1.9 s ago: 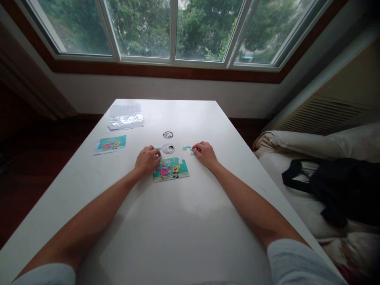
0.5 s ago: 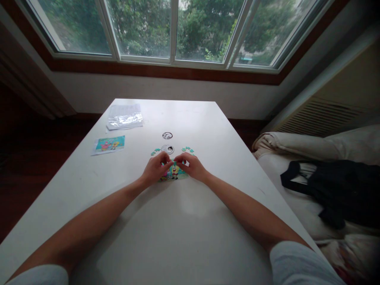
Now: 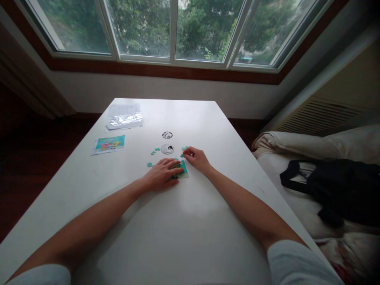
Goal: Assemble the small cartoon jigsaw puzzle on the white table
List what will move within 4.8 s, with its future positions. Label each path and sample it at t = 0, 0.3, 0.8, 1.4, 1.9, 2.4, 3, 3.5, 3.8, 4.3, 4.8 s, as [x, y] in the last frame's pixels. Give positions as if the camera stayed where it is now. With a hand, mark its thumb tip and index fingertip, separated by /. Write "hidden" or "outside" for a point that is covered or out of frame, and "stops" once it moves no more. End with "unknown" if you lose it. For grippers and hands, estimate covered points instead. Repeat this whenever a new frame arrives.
small teal puzzle piece: [188, 148] [188, 148] [188, 148] [188, 148] [188, 148] [188, 151] [187, 153] [184, 154] [183, 156] [181, 159] [181, 159]
left hand: [178, 181]/[184, 171] [179, 181]/[185, 172] [179, 180]/[185, 172] [177, 179]/[185, 171] [176, 174]/[180, 166] [177, 174]/[180, 166] [169, 163]/[171, 162] [172, 167]/[175, 163] [175, 174]/[179, 166] stops
right hand: [185, 155]/[184, 155] [184, 157]/[183, 157] [183, 157]/[183, 158] [191, 150]/[190, 151] [190, 152]/[189, 147] [189, 153]/[189, 152] [188, 154]/[186, 153] [186, 155]/[184, 154] [184, 156]/[183, 157] [183, 159]/[182, 160] [182, 159]/[181, 160]

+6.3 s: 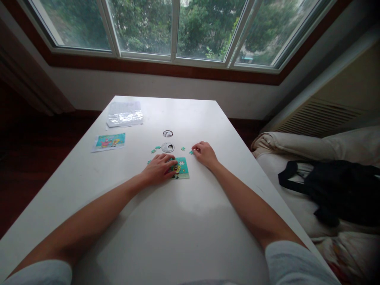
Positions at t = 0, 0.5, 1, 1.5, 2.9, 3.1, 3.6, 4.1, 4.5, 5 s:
small teal puzzle piece: [153, 151] [153, 151] [153, 151] [153, 151] [153, 151] [153, 151] [153, 151] [155, 156] [155, 160] [155, 160]
left hand: [176, 173]/[179, 164] [176, 172]/[179, 164] [177, 172]/[179, 164] [176, 172]/[180, 164] [162, 154]/[166, 152] [147, 146]/[152, 146] [149, 149]/[154, 149] [154, 160]/[156, 159] [155, 165]/[156, 165] [153, 160]/[154, 160]
right hand: [195, 150]/[193, 150] [195, 152]/[190, 150] [187, 154]/[184, 152] [192, 155]/[190, 153] [189, 154]/[185, 149] [189, 153]/[184, 148] [190, 152]/[187, 151] unknown

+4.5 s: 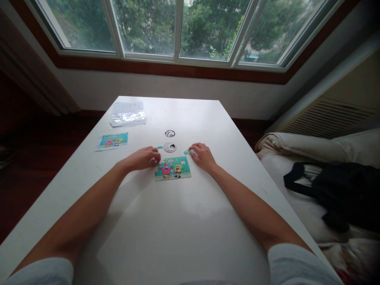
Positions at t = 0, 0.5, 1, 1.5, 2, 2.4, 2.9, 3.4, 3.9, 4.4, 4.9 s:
left hand: [157, 164]/[158, 164] [155, 159]/[156, 159] [157, 161]/[160, 163] [157, 162]/[160, 160] [155, 156]/[151, 159] [152, 161]/[157, 161] [155, 164]/[158, 161] [159, 164]/[162, 163] [158, 164]/[162, 162] [158, 158]/[160, 156] [161, 156]/[162, 155]
right hand: [191, 153]/[189, 150] [192, 153]/[189, 150] [191, 153]/[189, 150] [191, 153]/[189, 150] [191, 153]/[188, 150] [191, 153]/[188, 151] [191, 153]/[188, 151] [191, 153]/[188, 150] [176, 170]/[173, 161] [177, 164]/[175, 157] [176, 163]/[174, 157]

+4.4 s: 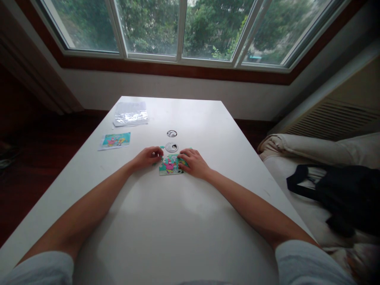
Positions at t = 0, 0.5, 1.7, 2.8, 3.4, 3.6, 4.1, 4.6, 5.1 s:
small teal puzzle piece: [162, 147] [162, 147] [162, 147] [160, 152] stops
left hand: [161, 158]/[162, 156] [163, 156]/[164, 155] [164, 159]/[164, 159] [160, 153]/[161, 152] [154, 149]/[158, 149] [151, 150]/[154, 150] [153, 160]/[153, 159] [154, 165]/[158, 163] [155, 164]/[156, 161]
right hand: [179, 165]/[177, 158] [179, 164]/[177, 157] [179, 164]/[177, 157] [192, 147]/[190, 151] [193, 148]/[190, 151] stops

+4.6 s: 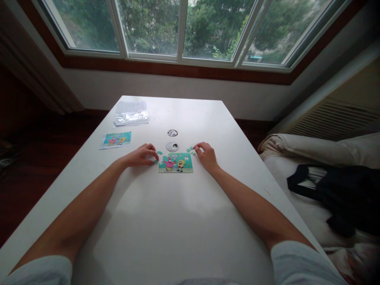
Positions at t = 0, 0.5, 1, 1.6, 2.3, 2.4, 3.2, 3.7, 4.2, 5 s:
left hand: [155, 164]/[159, 161] [155, 162]/[156, 160] [163, 159]/[163, 158] [172, 160]/[170, 158] [174, 160]/[173, 159] [174, 161]/[175, 159] [176, 169]/[181, 163] stops
right hand: [196, 147]/[194, 150] [195, 147]/[194, 150] [189, 151]/[189, 154] [177, 164]/[175, 159] [179, 163]/[179, 159] [181, 161]/[181, 157] [187, 159]/[186, 156] [187, 158]/[186, 155] [186, 158]/[185, 158] [185, 158]/[185, 159]

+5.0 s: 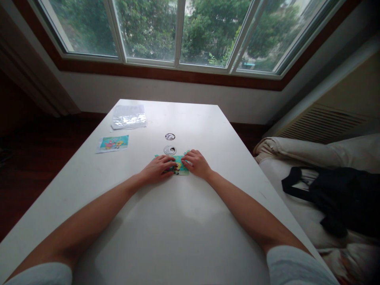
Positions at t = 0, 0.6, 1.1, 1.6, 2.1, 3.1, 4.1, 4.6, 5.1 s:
partly assembled cartoon jigsaw puzzle: [173, 165] [173, 165] [173, 165] [173, 165] [179, 166] stops
left hand: [173, 173]/[178, 166] [173, 173]/[179, 166] [172, 173]/[179, 166] [173, 176]/[180, 166] [177, 182]/[184, 167] [157, 155]/[162, 153] [154, 155]/[157, 156] [157, 161]/[159, 159] [158, 161]/[161, 159]
right hand: [182, 162]/[182, 162] [183, 161]/[179, 160] [183, 162]/[181, 162] [191, 152]/[188, 151] [188, 153]/[187, 150] [189, 153]/[187, 150] [183, 158]/[180, 156] [191, 150]/[189, 151] [197, 149]/[191, 149]

